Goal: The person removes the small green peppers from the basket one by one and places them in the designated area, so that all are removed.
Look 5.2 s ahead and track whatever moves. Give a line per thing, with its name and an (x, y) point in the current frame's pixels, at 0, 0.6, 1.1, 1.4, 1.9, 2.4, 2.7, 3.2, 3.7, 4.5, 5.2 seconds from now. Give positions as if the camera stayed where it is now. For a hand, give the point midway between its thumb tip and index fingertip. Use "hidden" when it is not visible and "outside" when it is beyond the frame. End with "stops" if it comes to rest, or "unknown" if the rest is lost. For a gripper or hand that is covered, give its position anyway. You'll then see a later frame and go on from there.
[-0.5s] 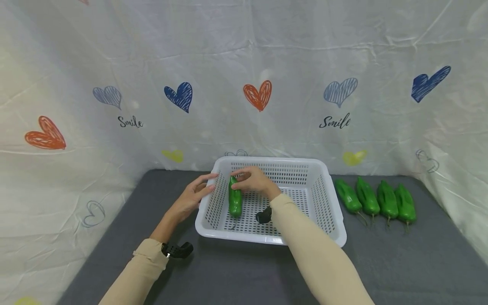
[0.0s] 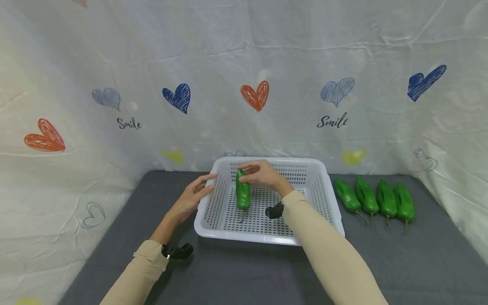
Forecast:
small green pepper: (242, 191) (256, 184) (263, 180) (269, 177) (287, 173) (312, 171) (333, 171) (359, 177) (386, 183) (398, 206) (376, 232)
right hand: (237, 175) (250, 168) (258, 162) (265, 158) (284, 153) (311, 150) (331, 151) (358, 155) (386, 164) (396, 185) (373, 210)

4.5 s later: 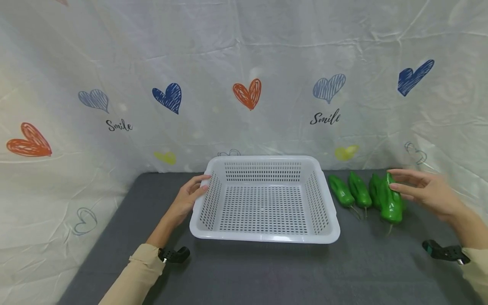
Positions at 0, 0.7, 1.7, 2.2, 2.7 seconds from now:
small green pepper: (390, 200) (370, 227) (355, 247) stops
right hand: (388, 180) (367, 205) (351, 222) stops

